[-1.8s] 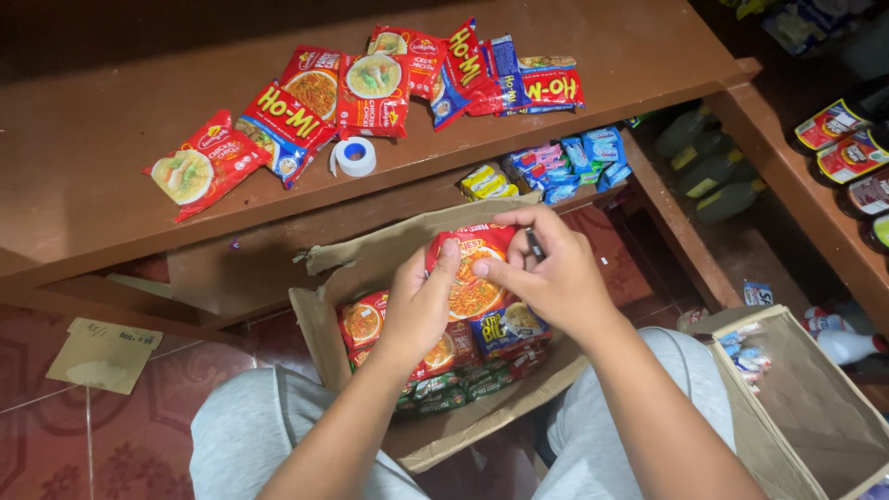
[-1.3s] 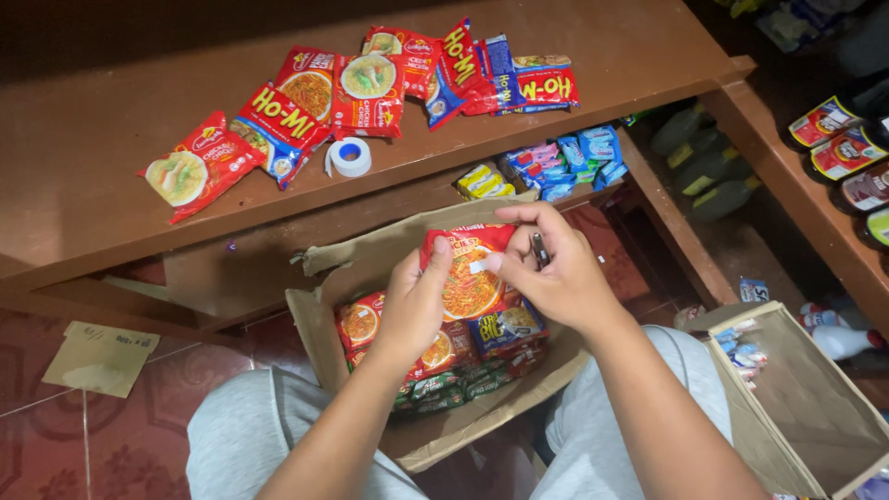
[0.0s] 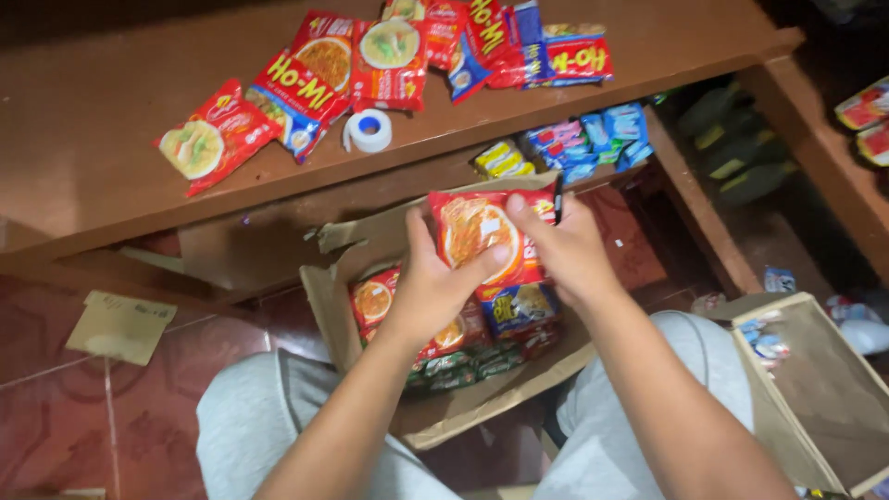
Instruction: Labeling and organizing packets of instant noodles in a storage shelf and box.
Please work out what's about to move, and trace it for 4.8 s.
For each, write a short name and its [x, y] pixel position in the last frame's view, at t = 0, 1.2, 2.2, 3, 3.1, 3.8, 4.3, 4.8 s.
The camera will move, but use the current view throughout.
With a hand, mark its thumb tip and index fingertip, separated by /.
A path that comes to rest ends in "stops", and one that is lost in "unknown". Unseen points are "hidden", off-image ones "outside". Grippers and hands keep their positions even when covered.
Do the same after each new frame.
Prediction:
red Pancit Canton noodle packet: [492, 239] [475, 242] [459, 246] [448, 250] stops
black pen: [558, 199] [584, 200] [542, 254] [550, 265] [549, 265] [544, 268] stops
left hand: [501, 256]/[454, 207] [485, 270]/[456, 209] [477, 261]/[457, 218] [468, 272]/[446, 222] stops
right hand: [511, 207]/[506, 195] [585, 161]/[576, 211] [466, 247]/[488, 242] [468, 235]/[507, 247] [468, 237]/[506, 249] stops

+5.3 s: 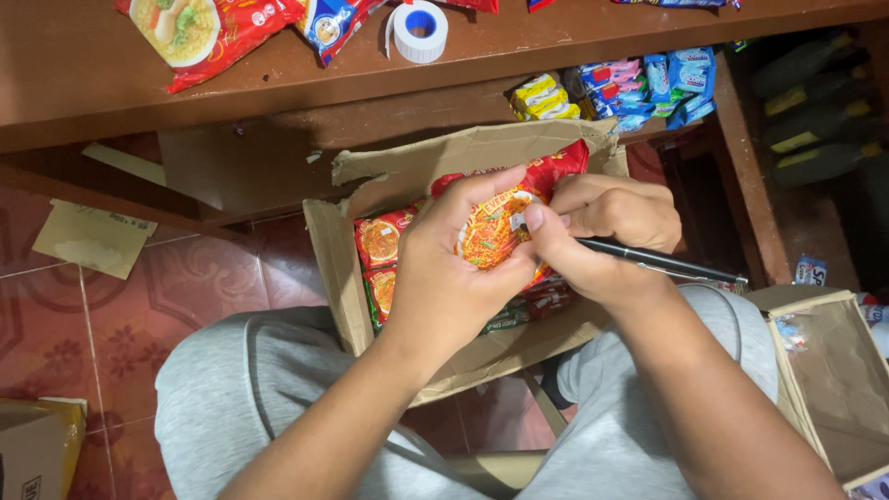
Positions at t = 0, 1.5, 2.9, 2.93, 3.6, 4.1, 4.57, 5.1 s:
red Pancit Canton noodle packet: [507, 215] [490, 185] [459, 216] [459, 218] [445, 210] [451, 207] [450, 202] [464, 221]
black pen: [642, 257] [602, 158] [519, 203] [518, 205] [494, 211] [472, 220] [474, 215] [510, 153]
left hand: [533, 244]/[517, 169] [512, 208]/[483, 134] [425, 212]/[425, 210] [424, 214]/[424, 210] [427, 230]/[410, 202] [438, 242]/[436, 215] [430, 215]/[428, 190] [377, 89]/[355, 59]
right hand: [531, 205]/[581, 229] [556, 158]/[531, 143] [493, 212]/[492, 217] [492, 211]/[491, 216] [476, 220]/[470, 210] [472, 228]/[469, 209] [475, 225]/[476, 207] [497, 144]/[497, 125]

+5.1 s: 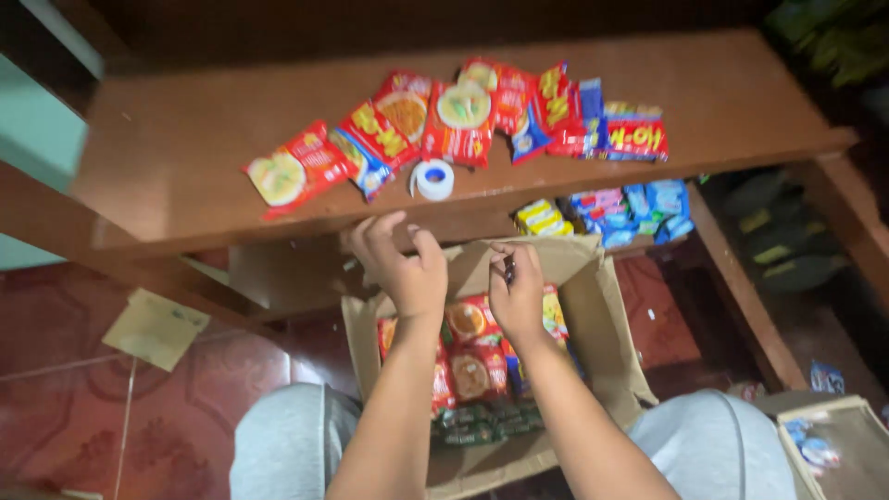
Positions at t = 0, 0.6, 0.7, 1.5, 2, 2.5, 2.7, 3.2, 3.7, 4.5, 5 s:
red Pancit Canton noodle packet: [403, 107] [403, 107] [409, 104] [395, 96] [362, 111] [384, 155] stops
black pen: [508, 268] [470, 103] [483, 105] [421, 104] [428, 120] [439, 162] [456, 174] [522, 229] [565, 337] [543, 343] [557, 350]
white label roll with blue core: [433, 179] [433, 179] [433, 179] [433, 179] [436, 173] [438, 167] [449, 170] [497, 234] [538, 350] [525, 379] [534, 376]
red and blue Ho-Mi noodle packet: [371, 147] [371, 147] [371, 147] [310, 139] [296, 142] [310, 125] stops
red chicken noodle packet: [297, 169] [297, 169] [297, 169] [297, 169] [226, 190] [253, 175] stops
left hand: [405, 229]/[391, 211] [400, 178]/[399, 152] [399, 177]/[397, 151] [399, 169]/[367, 127] [298, 192]/[281, 158] [334, 220]/[307, 169] [375, 206]/[363, 166] [396, 221]/[408, 180] [514, 356]/[526, 332] [512, 393]/[521, 357] [520, 387]/[524, 370]
right hand: [498, 262]/[497, 247] [431, 125]/[427, 122] [442, 116]/[435, 119] [423, 128]/[429, 106] [407, 135]/[410, 130] [428, 175]/[436, 155] [452, 188]/[465, 162] [500, 255]/[509, 246] [556, 368]/[536, 344] [544, 379]/[530, 368] [535, 373]/[533, 380]

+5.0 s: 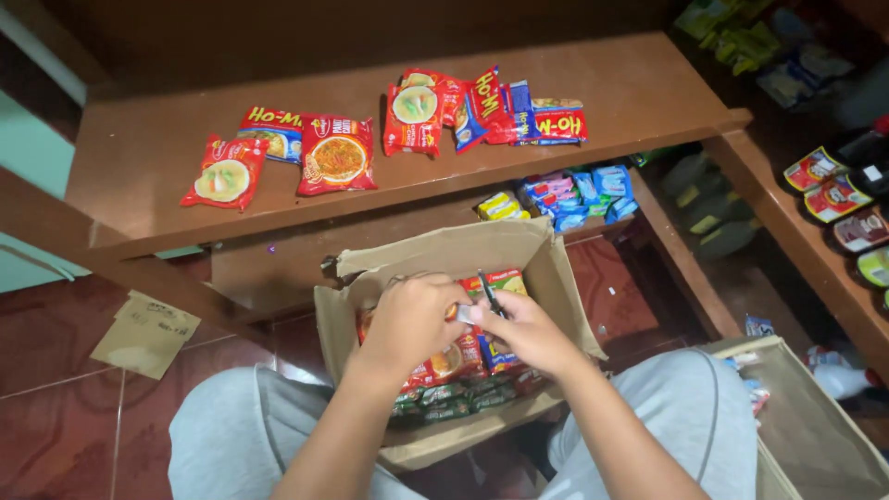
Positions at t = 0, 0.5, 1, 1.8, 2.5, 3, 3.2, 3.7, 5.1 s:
black pen: [492, 297] [500, 297] [483, 295] [487, 301] [504, 280] [499, 286] [499, 287] [503, 279] [482, 217]
white label roll with blue core: [467, 314] [474, 315] [460, 312] [460, 309] [469, 292] [469, 293] [468, 290] [467, 285] [450, 216]
left hand: [459, 326]/[460, 311] [474, 328]/[474, 306] [454, 312]/[456, 294] [452, 306]/[462, 283] [452, 293]/[449, 289] [444, 295]/[448, 293] [444, 290]/[445, 285] [442, 285]/[444, 279] [418, 232]/[418, 232]
right hand: [473, 318]/[475, 325] [494, 309]/[479, 307] [474, 304]/[462, 309] [468, 309]/[458, 307] [462, 303]/[476, 283] [461, 302]/[489, 289] [461, 301]/[492, 290] [459, 299]/[482, 281] [445, 230]/[456, 212]

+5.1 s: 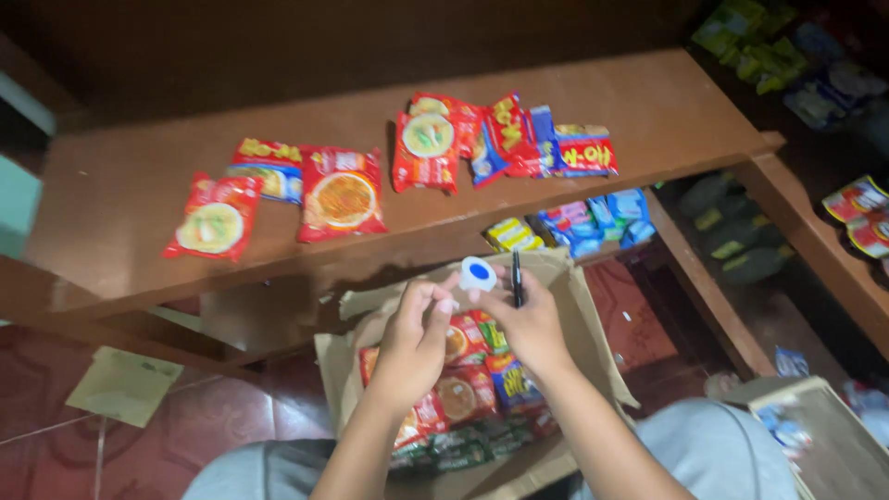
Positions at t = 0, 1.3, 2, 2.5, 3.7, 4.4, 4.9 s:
red Pancit Canton noodle packet: [342, 193] [343, 192] [338, 221] [467, 294] [498, 298] [489, 294] [487, 293]
black pen: [517, 279] [390, 181] [385, 216] [534, 266] [541, 283] [524, 299] [527, 293]
white label roll with blue core: [478, 274] [381, 183] [405, 193] [422, 201] stops
left hand: [448, 303]/[447, 301] [361, 233]/[319, 201] [346, 225]/[321, 214] [429, 266]/[432, 263] [508, 313]/[499, 283] [502, 319]/[488, 289] [502, 322]/[487, 285]
right hand: [476, 296]/[486, 272] [383, 197]/[388, 182] [369, 239]/[396, 139] [513, 283]/[514, 286] [523, 297]/[518, 294] [504, 301]/[504, 298] [503, 303]/[502, 299]

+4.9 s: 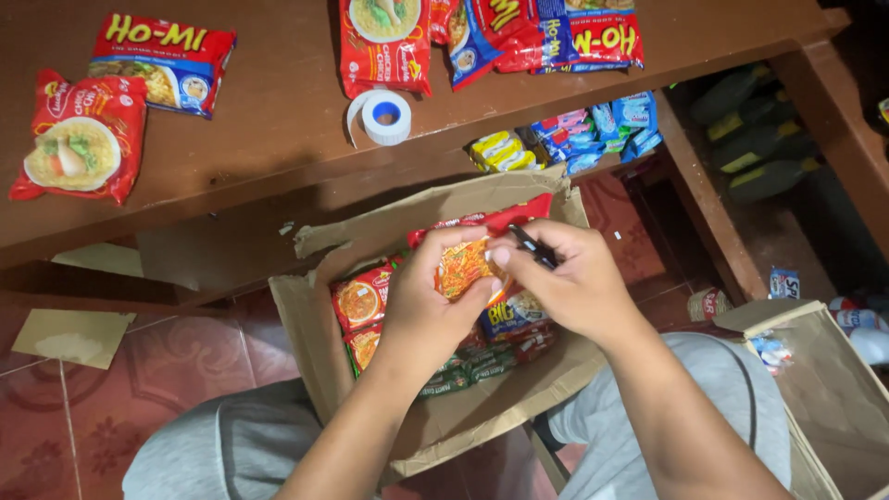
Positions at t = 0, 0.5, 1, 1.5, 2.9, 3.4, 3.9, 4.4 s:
red Pancit Canton noodle packet: [479, 250] [472, 245] [478, 253] [477, 257] [507, 276] [506, 290] [497, 249] [497, 249]
black pen: [532, 246] [518, 251] [547, 237] [529, 241] [574, 228] [585, 236] [579, 198] [649, 274]
left hand: [497, 284]/[479, 235] [487, 273]/[471, 230] [505, 285]/[484, 230] [494, 292]/[476, 237] [528, 315]/[500, 239] [527, 332]/[508, 262] [519, 283]/[511, 221] [521, 282]/[508, 226]
right hand: [499, 258]/[498, 253] [487, 253]/[496, 251] [506, 253]/[540, 221] [481, 266]/[525, 218] [528, 264]/[541, 196] [536, 279]/[531, 219] [536, 205]/[563, 169] [677, 256]/[636, 304]

